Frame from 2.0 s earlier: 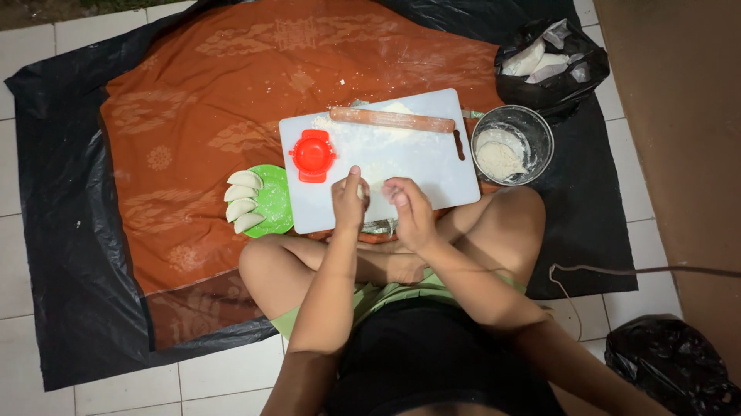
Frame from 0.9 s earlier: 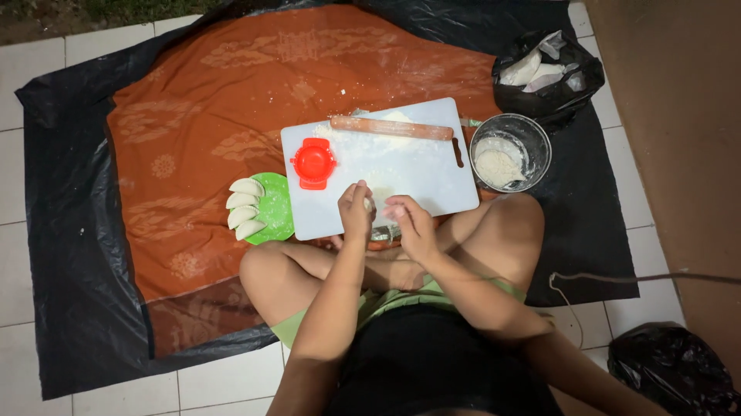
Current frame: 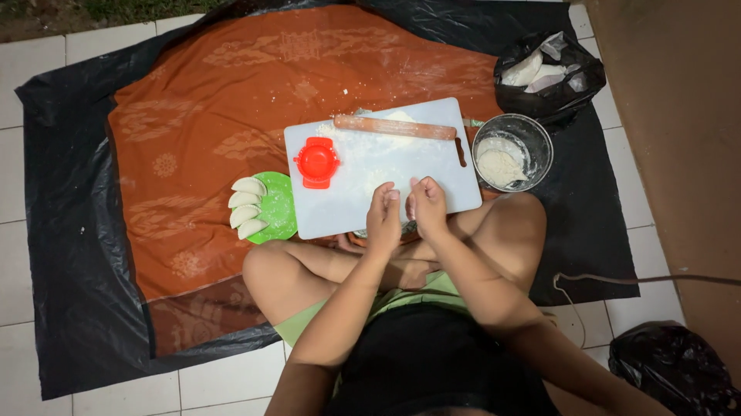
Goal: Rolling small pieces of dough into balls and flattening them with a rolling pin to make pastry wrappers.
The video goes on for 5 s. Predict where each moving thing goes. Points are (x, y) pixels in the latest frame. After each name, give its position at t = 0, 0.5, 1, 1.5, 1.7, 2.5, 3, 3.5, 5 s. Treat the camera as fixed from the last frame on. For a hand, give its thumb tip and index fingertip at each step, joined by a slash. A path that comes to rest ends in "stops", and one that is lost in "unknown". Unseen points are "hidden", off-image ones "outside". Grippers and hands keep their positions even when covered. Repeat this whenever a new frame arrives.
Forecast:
wooden rolling pin: (395, 127) (395, 127) (395, 127) (395, 127) (395, 127) (395, 127) (395, 127) (395, 127) (388, 144)
small piece of white dough: hidden hidden (409, 198) (388, 195) (381, 194) hidden hidden (391, 175) (386, 192)
left hand: (395, 195)/(393, 185) (379, 179)/(381, 189) (368, 182)/(389, 179) (369, 178)/(377, 184) (372, 174)/(383, 181) (386, 184)/(384, 177) (359, 184)/(381, 193) (338, 201)/(341, 202) (336, 215)/(336, 214)
right hand: (416, 178)/(419, 194) (412, 193)/(394, 198) (388, 192)/(400, 189) (404, 195)/(390, 177) (419, 195)/(398, 187) (406, 188)/(396, 175) (389, 213)/(370, 191) (383, 164)/(382, 162) (407, 163)/(406, 149)

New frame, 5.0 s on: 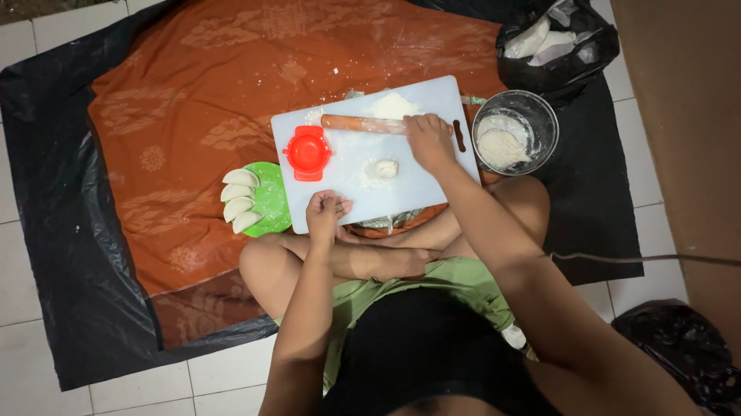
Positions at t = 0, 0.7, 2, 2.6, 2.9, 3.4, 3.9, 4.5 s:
wooden rolling pin: (386, 126) (346, 150) (321, 148) (323, 147) (325, 149) (324, 149) (333, 152) (395, 185)
small piece of white dough: (386, 169) (386, 169) (400, 161) hidden hidden hidden hidden (396, 173)
left hand: (333, 196)/(334, 194) (350, 195)/(338, 200) (344, 189)/(339, 200) (344, 189)/(340, 199) (344, 189)/(340, 198) (344, 189)/(340, 198) (346, 191)/(341, 197) (373, 201)/(365, 188)
right hand: (408, 136)/(407, 120) (411, 135)/(427, 111) (404, 167)/(399, 152) (387, 165)/(384, 158) (384, 165)/(365, 144) (388, 173)/(383, 153) (379, 176)/(369, 163) (418, 168)/(423, 160)

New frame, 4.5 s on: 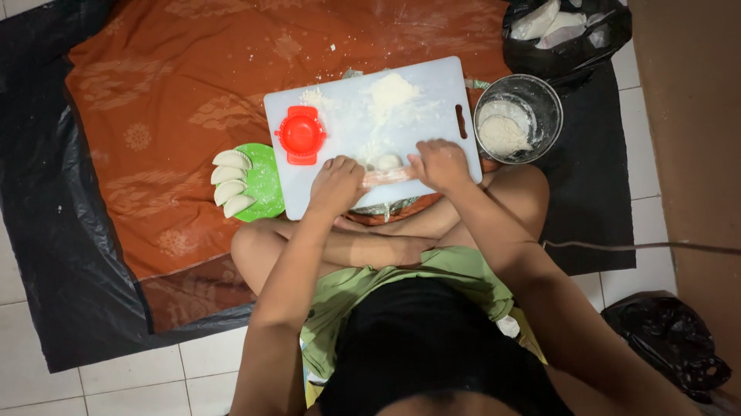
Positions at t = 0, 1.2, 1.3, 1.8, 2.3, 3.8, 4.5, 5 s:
wooden rolling pin: (389, 176) (386, 146) (387, 137) (387, 145) (396, 175) (392, 173) (438, 120) (405, 164)
left hand: (366, 189)/(358, 176) (367, 135)/(340, 108) (363, 122)/(338, 95) (361, 137)/(340, 112) (377, 180)/(352, 154) (401, 210)/(401, 194) (371, 166)/(364, 159) (380, 143)/(354, 120)
right hand: (413, 157)/(419, 147) (406, 107)/(412, 89) (400, 92)/(406, 79) (405, 115)/(410, 103) (423, 168)/(427, 154) (427, 179)/(431, 161) (463, 162)/(473, 141) (421, 139)/(423, 114)

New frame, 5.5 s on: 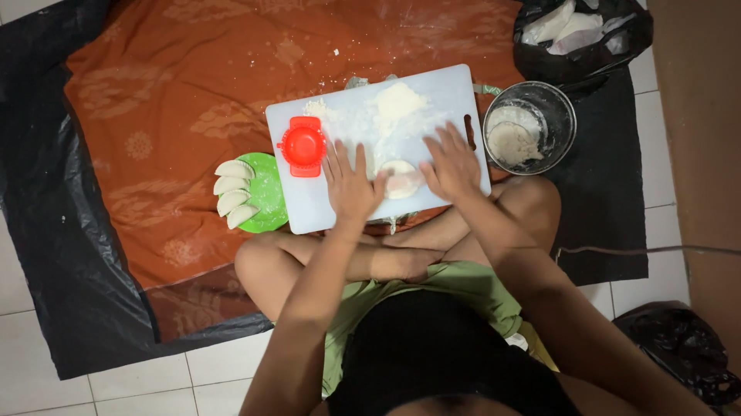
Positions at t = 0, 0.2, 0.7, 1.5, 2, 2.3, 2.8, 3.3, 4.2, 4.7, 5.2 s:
wooden rolling pin: (402, 181) (397, 159) (398, 161) (398, 168) (428, 141) (439, 121) (408, 184) (387, 155) (398, 164) (398, 161) (417, 150)
small piece of white dough: (398, 179) (398, 179) (398, 179) (398, 179) (403, 169) (399, 160) (386, 159) (386, 159) (386, 159) (386, 159) (394, 161)
left hand: (386, 172)/(360, 146) (378, 136)/(352, 109) (382, 137)/(355, 109) (384, 160)/(354, 129) (413, 205)/(408, 185) (402, 177)/(402, 166) (361, 188)/(346, 172) (356, 125)/(332, 104) (379, 158)/(354, 135) (380, 153)/(354, 125) (400, 200)/(394, 176)
right hand: (422, 163)/(425, 139) (414, 124)/(422, 106) (416, 130)/(425, 109) (413, 154)/(422, 127) (458, 170)/(463, 151) (463, 164)/(473, 142) (443, 185)/(439, 176) (404, 119)/(411, 100) (419, 147)/(428, 126) (417, 140)/(421, 122) (453, 164)/(455, 147)

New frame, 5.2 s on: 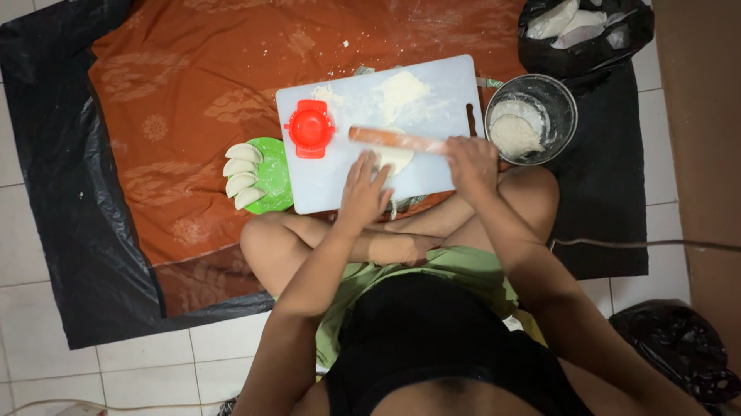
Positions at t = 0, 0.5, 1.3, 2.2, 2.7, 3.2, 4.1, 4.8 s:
wooden rolling pin: (411, 142) (449, 123) (395, 145) (400, 144) (414, 160) (486, 101) (410, 182) (403, 181)
left hand: (393, 189)/(388, 166) (390, 142)/(394, 144) (370, 115)/(348, 95) (383, 139)/(364, 116) (420, 209)/(413, 193) (412, 178)/(422, 163) (394, 179)/(378, 157) (384, 177)/(366, 154)
right hand: (446, 156)/(447, 139) (476, 161)/(489, 143) (416, 109)/(423, 86) (421, 115)/(424, 100) (450, 165)/(446, 151) (494, 154)/(511, 135) (430, 186)/(424, 162) (421, 176)/(427, 150)

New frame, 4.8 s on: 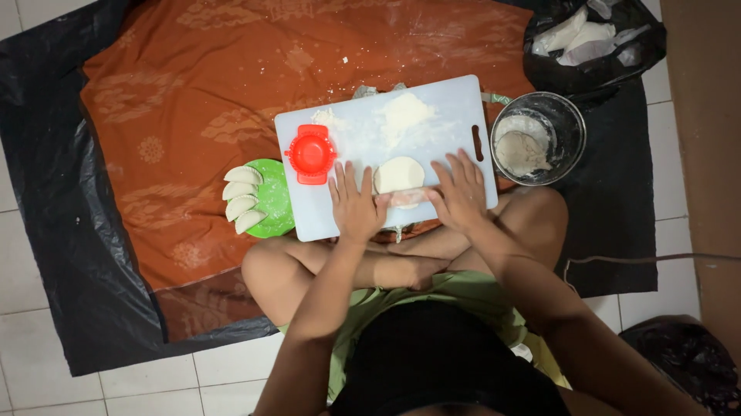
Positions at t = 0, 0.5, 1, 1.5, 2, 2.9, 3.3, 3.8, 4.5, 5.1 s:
wooden rolling pin: (408, 196) (402, 184) (396, 154) (408, 190) (468, 137) (431, 180) (411, 181) (414, 202) (406, 189) (419, 205)
small piece of white dough: (399, 179) (399, 179) (399, 179) (399, 179) (415, 170) (408, 194) stops
left hand: (388, 193)/(369, 168) (382, 178)/(358, 154) (357, 125)/(331, 102) (356, 196)/(334, 176) (417, 178)/(396, 154) (414, 209)/(402, 188) (391, 157)/(370, 135) (400, 206)/(382, 178) (388, 187)/(370, 159) (403, 227)/(383, 195)
right hand: (427, 191)/(433, 163) (420, 172)/(431, 140) (411, 118)/(421, 90) (439, 193)/(438, 179) (484, 183)/(500, 166) (469, 195)/(471, 178) (426, 153)/(431, 125) (433, 196)/(440, 171) (424, 173)/(434, 150) (441, 214)/(438, 193)

